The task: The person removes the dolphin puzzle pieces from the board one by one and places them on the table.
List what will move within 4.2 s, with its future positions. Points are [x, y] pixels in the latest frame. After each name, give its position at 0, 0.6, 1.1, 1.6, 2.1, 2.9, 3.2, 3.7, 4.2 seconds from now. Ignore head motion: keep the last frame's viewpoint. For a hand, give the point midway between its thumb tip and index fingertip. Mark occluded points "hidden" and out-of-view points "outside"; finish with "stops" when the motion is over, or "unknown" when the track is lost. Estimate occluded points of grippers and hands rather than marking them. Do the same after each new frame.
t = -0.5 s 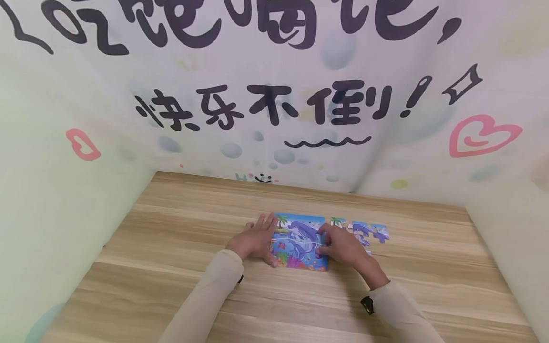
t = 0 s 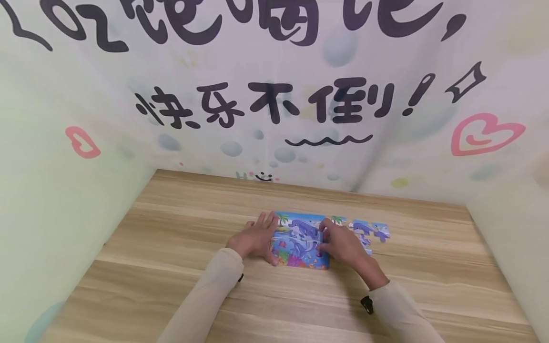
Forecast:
blue and purple puzzle edge piece: [316, 236] [316, 236] [323, 236] [348, 239] [370, 243] [385, 249] stops
right hand: [317, 239] [318, 238] [327, 233] [352, 235] [374, 241] [388, 246] [387, 248] [381, 243] [346, 240]

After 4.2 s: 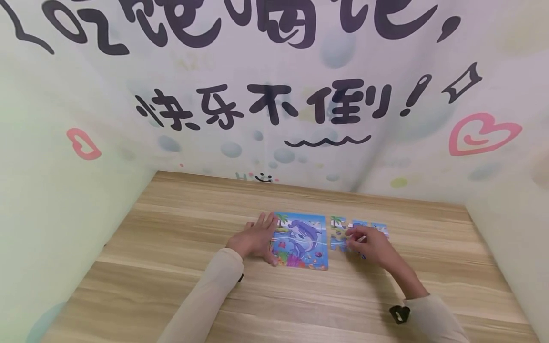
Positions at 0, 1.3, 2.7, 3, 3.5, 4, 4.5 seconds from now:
puzzle corner piece with green coral: [281, 255] [281, 255] [325, 255] [336, 263] [340, 266] stops
right hand: [345, 240] [286, 249] [330, 249] [341, 257] [344, 261] [342, 261] [333, 255]

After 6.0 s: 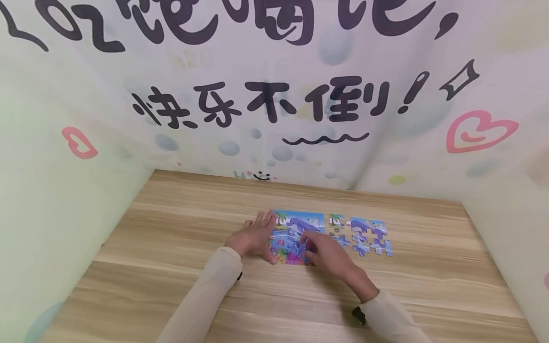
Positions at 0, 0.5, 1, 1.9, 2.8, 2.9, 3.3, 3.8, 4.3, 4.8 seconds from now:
puzzle edge piece with pink coral: [295, 252] [299, 253] [326, 255] [363, 265] [362, 267] [362, 267] [367, 266] stops
right hand: [300, 250] [305, 248] [331, 249] [366, 260] [365, 264] [365, 264] [358, 255] [326, 249] [316, 253] [316, 252]

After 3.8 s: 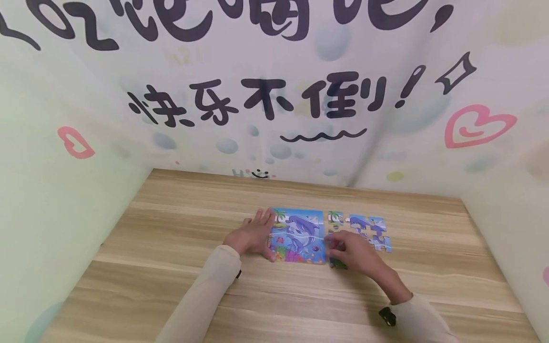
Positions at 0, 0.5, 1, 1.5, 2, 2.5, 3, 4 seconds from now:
blue puzzle corner piece with red fish: [316, 253] [316, 253] [314, 252] [315, 251] [330, 249] [348, 255] [368, 263] [391, 266]
right hand: [325, 246] [315, 251] [314, 249] [317, 246] [335, 245] [353, 251] [370, 257] [391, 261]

